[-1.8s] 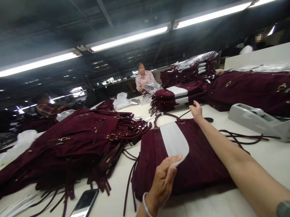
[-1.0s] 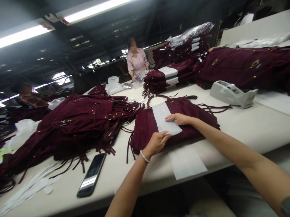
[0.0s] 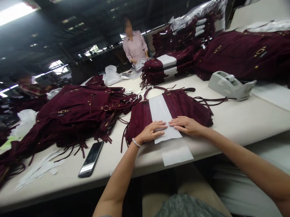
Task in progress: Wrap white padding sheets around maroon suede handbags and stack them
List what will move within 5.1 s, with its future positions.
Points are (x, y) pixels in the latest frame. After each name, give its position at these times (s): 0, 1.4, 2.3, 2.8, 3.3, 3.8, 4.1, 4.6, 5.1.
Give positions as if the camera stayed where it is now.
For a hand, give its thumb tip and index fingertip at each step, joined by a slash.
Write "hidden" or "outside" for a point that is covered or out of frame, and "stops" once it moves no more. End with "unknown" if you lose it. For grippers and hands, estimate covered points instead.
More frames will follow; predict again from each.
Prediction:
maroon suede handbag: (168, 116) (161, 119) (157, 121) (159, 120) (160, 116) (164, 116) (166, 115) (169, 118) (164, 120)
white padding sheet: (163, 118) (160, 119) (161, 119) (162, 119) (157, 113) (160, 114) (160, 112) (161, 116) (163, 121)
left hand: (165, 133)/(168, 127) (166, 149)/(168, 128) unknown
right hand: (174, 128)/(168, 127) (194, 110)/(186, 106) (178, 90)/(179, 92) (175, 97)/(172, 94) (181, 114)/(176, 112) (190, 151)/(175, 147) (183, 161)/(175, 159) (192, 174)/(179, 168) (152, 103)/(160, 109)

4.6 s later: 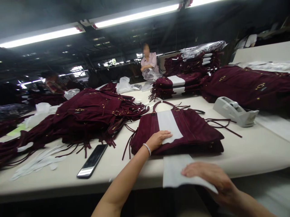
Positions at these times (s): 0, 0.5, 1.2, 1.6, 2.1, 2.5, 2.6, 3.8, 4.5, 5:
maroon suede handbag: (175, 131) (171, 133) (168, 134) (170, 135) (174, 135) (176, 134) (176, 134) (166, 133) (171, 134) (175, 135)
white padding sheet: (169, 127) (170, 132) (171, 133) (170, 134) (172, 134) (173, 134) (173, 134) (172, 132) (170, 133) (168, 134)
left hand: (165, 138)/(173, 135) (168, 145)/(174, 143) (165, 148)/(167, 151) (167, 140)/(165, 143) (164, 136)/(162, 141) (165, 136)/(163, 142) (165, 135)/(163, 142) (167, 134)/(164, 139) unknown
right hand: (198, 186)/(186, 177) (164, 114)/(169, 120) (166, 122)/(171, 126) (173, 125)/(174, 128) (174, 118)/(172, 123) (171, 123)/(172, 126) (172, 125)/(173, 129) (172, 141)/(169, 137) unknown

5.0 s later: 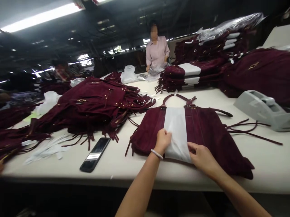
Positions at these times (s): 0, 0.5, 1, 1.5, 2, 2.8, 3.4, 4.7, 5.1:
maroon suede handbag: (186, 136) (185, 133) (186, 134) (183, 135) (181, 134) (185, 131) (186, 134) hidden (181, 144)
white padding sheet: (177, 134) (180, 133) (180, 133) (179, 133) (179, 133) (179, 131) (179, 133) hidden (174, 147)
left hand: (169, 134)/(167, 137) (166, 128)/(167, 130) (168, 130)/(168, 130) (165, 129)/(166, 129) (165, 130)/(168, 129) (165, 128)/(167, 127) (169, 127)/(170, 128) unknown
right hand: (186, 151)/(182, 151) (188, 152)/(184, 154) (191, 151)/(192, 158) (181, 122)/(187, 125) (181, 119)/(184, 125) (183, 126)/(186, 131) (184, 124)/(186, 129) unknown

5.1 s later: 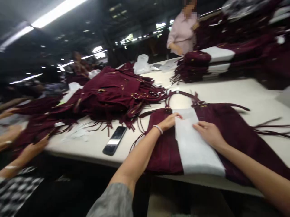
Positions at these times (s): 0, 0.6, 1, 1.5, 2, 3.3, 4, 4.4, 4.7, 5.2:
maroon suede handbag: (204, 140) (205, 144) (202, 142) (188, 138) (189, 134) (189, 134) (193, 143) stops
white padding sheet: (195, 142) (196, 144) (196, 145) (193, 140) (189, 135) (190, 134) (197, 141) stops
piece of clear tape: hidden hidden hidden hidden hidden outside (197, 124) (194, 122) (193, 124) (192, 124)
left hand: (185, 118)/(185, 120) (186, 125)/(187, 121) (191, 127)/(194, 124) (200, 140)/(194, 129) (196, 139)/(196, 130) (197, 140)/(196, 130) (207, 145)/(202, 132) (207, 145)/(201, 133) (208, 146)/(201, 133) (208, 147)/(205, 135)

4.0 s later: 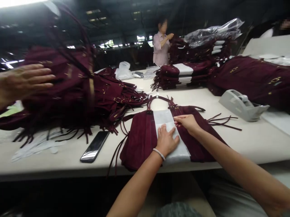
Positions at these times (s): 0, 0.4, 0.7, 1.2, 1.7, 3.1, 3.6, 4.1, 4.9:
piece of clear tape: (171, 122) (169, 122) (169, 123) (168, 124) (169, 124) (163, 125) (163, 125) (163, 125) hidden
piece of clear tape: hidden hidden hidden hidden hidden hidden (267, 103) (260, 116) (160, 125)
right hand: (173, 118)/(174, 119) (170, 122)/(170, 123) (169, 123)/(170, 122) (167, 126)/(173, 126) (171, 128)/(169, 128) (251, 99)/(252, 104) (267, 99)/(271, 103) (265, 117)/(265, 120) (162, 120)/(163, 120)

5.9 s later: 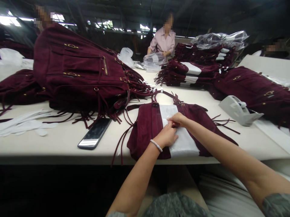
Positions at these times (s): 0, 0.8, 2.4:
white padding sheet: (179, 131) (178, 132) (173, 128)
left hand: (178, 136)/(177, 131) (179, 137)/(179, 133) (135, 133)/(137, 136)
right hand: (164, 120)/(168, 120) (170, 122)/(170, 121) unknown

